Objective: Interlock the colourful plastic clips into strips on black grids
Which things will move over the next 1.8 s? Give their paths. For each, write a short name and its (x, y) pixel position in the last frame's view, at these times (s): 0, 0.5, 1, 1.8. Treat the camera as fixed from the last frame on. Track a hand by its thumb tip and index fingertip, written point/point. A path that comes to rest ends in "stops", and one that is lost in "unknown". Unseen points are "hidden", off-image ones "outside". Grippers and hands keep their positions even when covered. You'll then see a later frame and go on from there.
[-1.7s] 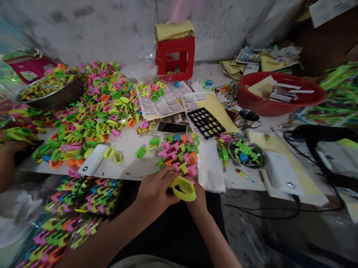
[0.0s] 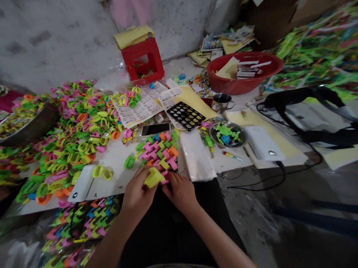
yellow plastic clip: (154, 177) (156, 172) (164, 188) (190, 175)
black grid of interlocked colourful clips: (161, 154) (160, 153) (153, 157) (156, 157)
left hand: (156, 178)/(159, 168) (160, 176)/(159, 162) (157, 197)/(163, 180) (163, 179)/(168, 171)
right hand: (164, 182)/(165, 174) (165, 178)/(165, 172) (170, 201)/(170, 188) (173, 176)/(174, 174)

